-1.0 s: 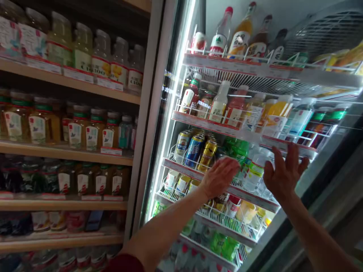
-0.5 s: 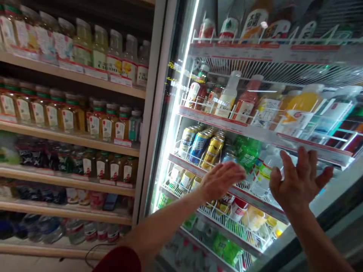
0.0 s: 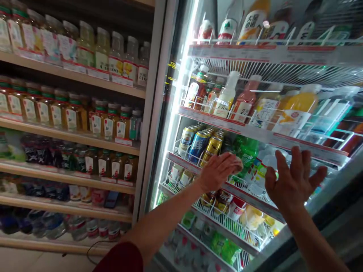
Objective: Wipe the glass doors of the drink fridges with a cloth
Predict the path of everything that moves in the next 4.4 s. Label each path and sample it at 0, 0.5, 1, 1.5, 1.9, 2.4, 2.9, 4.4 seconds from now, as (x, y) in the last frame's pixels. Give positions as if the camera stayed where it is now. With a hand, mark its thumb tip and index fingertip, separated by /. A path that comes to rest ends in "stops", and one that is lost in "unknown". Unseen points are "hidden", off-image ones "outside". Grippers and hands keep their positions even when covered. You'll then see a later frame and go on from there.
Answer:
crumpled off-white cloth: (236, 162) (219, 143) (200, 128) (196, 125) (203, 133) (180, 108) (186, 94) outside
left hand: (221, 167)/(229, 159) (210, 151)/(216, 140) (203, 142)/(207, 130) (202, 140)/(204, 127) (204, 146)/(209, 136) (190, 121)/(189, 108) (193, 106)/(193, 93) (341, 114)/outside
right hand: (267, 168)/(277, 151) (266, 167)/(277, 151) (267, 168)/(277, 151) (267, 168)/(278, 151) (268, 167)/(278, 151) (268, 167)/(278, 152) (293, 154)/(316, 134) outside

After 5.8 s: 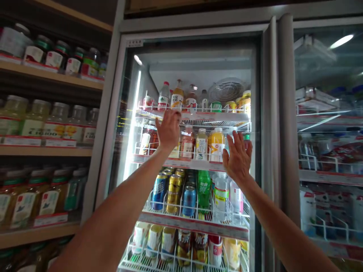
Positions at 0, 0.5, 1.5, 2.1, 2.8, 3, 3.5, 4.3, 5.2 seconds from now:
crumpled off-white cloth: (176, 116) (150, 126) (153, 142) (149, 141) (184, 161) (174, 155) (210, 175) (138, 163) (124, 173)
left hand: (183, 126)/(184, 117) (158, 138)/(157, 128) (147, 150)/(147, 138) (152, 152)/(152, 141) (180, 172)/(185, 160) (176, 169)/(179, 157) (197, 180)/(204, 169) (144, 173)/(142, 160) (131, 184)/(129, 171)
right hand: (225, 150)/(227, 134) (206, 150)/(207, 135) (205, 151)/(207, 137) (206, 155)/(206, 140) (223, 170)/(220, 156) (221, 176)/(218, 161) (221, 182)/(220, 166) (202, 185)/(199, 169) (191, 186)/(189, 170)

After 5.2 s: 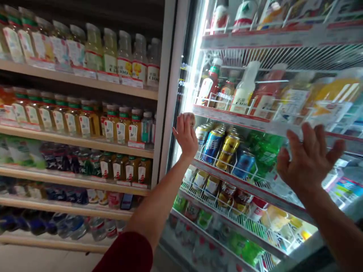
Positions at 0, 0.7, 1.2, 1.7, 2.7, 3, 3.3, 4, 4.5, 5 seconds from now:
crumpled off-white cloth: (190, 119) (278, 170) (349, 177) outside outside (324, 88) (250, 72) (256, 81) (288, 88) outside
left hand: (196, 132)/(194, 119) (260, 172)/(278, 165) (326, 187)/outside outside (354, 135)/outside (314, 105)/(335, 79) (255, 93)/(261, 72) (240, 92)/(251, 74) (261, 96)/(278, 81) (335, 98)/outside
right hand: (279, 152)/(288, 130) (318, 176)/(337, 156) outside outside outside outside (343, 139)/outside (307, 127)/(336, 98) (339, 115)/outside outside

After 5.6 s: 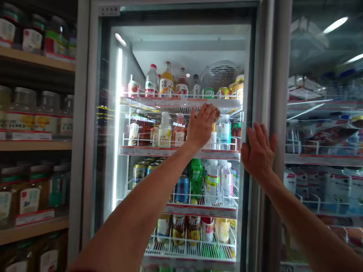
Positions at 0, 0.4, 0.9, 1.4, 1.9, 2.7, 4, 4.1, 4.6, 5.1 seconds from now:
crumpled off-white cloth: (215, 113) (220, 120) (194, 144) (169, 170) (145, 163) (150, 170) (144, 168) (183, 182) (200, 185) (218, 186)
left hand: (213, 126)/(220, 115) (218, 135)/(229, 126) (187, 154)/(196, 145) (156, 173)/(166, 166) (132, 169)/(139, 158) (144, 181)/(147, 169) (151, 179)/(149, 165) (172, 194)/(178, 183) (193, 195)/(197, 181) (215, 196)/(214, 183)
right hand: (243, 144)/(248, 126) (249, 147)/(253, 128) (220, 154)/(220, 137) (185, 159)/(182, 142) (170, 164)/(164, 148) (172, 177)/(168, 162) (216, 186)/(214, 171) (208, 188)/(204, 174) (206, 206)/(202, 194) (221, 210)/(218, 192)

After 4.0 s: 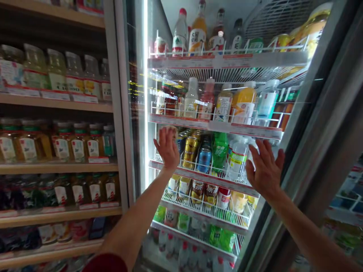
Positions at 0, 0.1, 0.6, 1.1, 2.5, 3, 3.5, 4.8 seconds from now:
crumpled off-white cloth: (172, 133) (209, 152) (227, 157) (249, 161) outside hidden hidden hidden
glass fridge door with metal frame: (204, 143) (204, 143) (204, 143) (204, 143) (259, 155) hidden hidden outside
left hand: (178, 144)/(177, 131) (197, 160)/(204, 151) (218, 165)/(224, 153) (243, 170)/(244, 158) outside unknown
right hand: (247, 161)/(250, 144) (236, 161)/(237, 146) (232, 177)/(231, 164) (250, 184)/(251, 166) outside unknown

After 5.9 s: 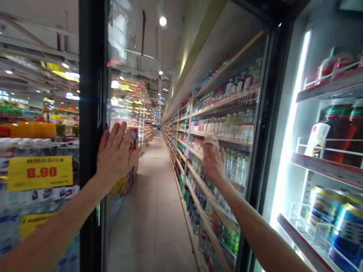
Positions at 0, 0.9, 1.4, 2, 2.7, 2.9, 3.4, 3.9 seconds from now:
crumpled off-white cloth: (210, 141) (198, 137) (236, 157) (235, 155) (135, 149) (179, 162) (188, 174) (176, 181)
glass fridge door with metal frame: (179, 159) (185, 170) (188, 167) (186, 170) (188, 166) (192, 168) (191, 171) (190, 174)
left hand: (140, 148)/(133, 129) (143, 167)/(135, 149) (144, 167)/(137, 149) (141, 180)/(135, 164) (151, 151)/(148, 137) (178, 169)/(178, 155) (171, 177)/(185, 168) (159, 183)/(174, 177)
right hand: (209, 159)/(206, 147) (200, 154)/(197, 142) (224, 170)/(227, 158) (215, 165)/(221, 152) (211, 164)/(216, 150) stops

